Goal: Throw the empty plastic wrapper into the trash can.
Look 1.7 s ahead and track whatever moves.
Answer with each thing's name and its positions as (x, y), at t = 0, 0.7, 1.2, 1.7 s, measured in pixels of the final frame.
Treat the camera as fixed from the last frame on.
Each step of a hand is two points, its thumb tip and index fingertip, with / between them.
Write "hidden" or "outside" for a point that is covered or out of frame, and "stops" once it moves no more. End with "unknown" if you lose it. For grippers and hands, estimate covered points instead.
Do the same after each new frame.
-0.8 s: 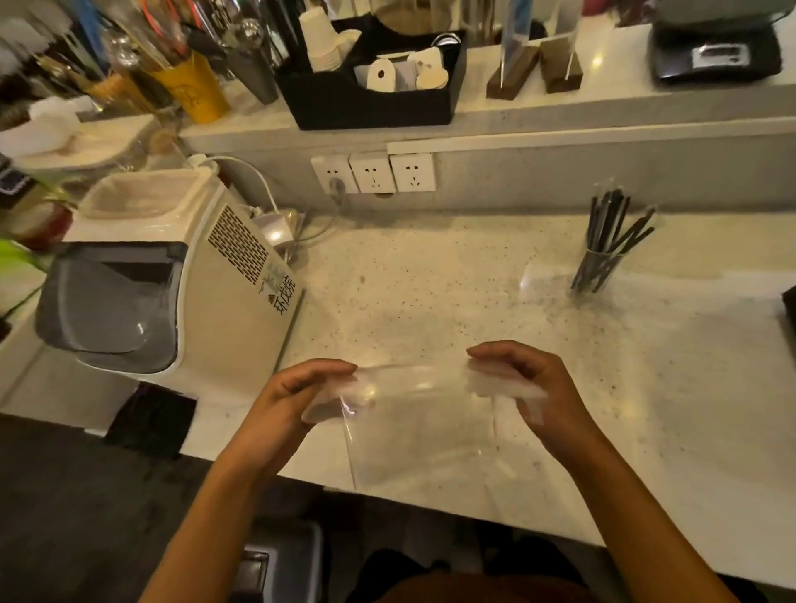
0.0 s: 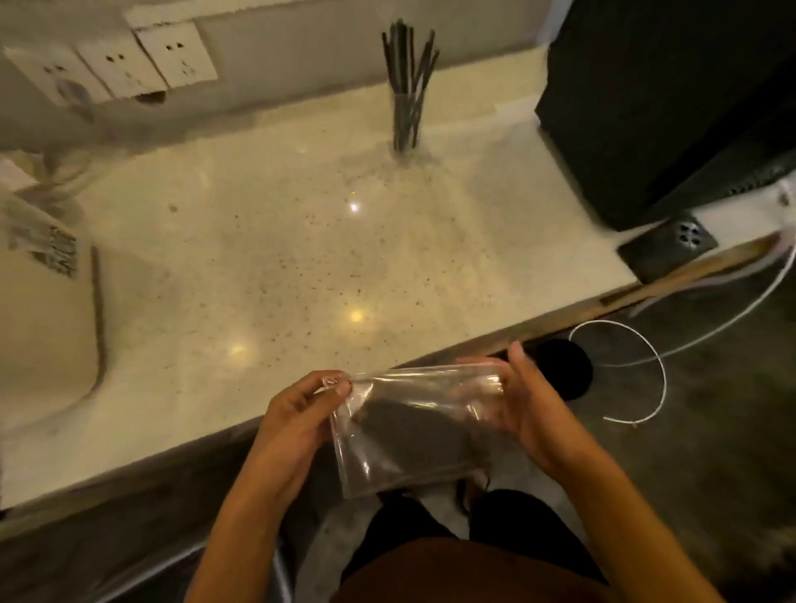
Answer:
clear plastic wrapper: (417, 426) (611, 430) (600, 398) (561, 392)
left hand: (354, 386)/(359, 381) (567, 426)/(566, 421) (584, 396)/(565, 386) (557, 404)/(555, 404)
right hand: (500, 358)/(459, 371) (650, 457)/(640, 458) (610, 424)/(606, 423) (572, 410)/(564, 408)

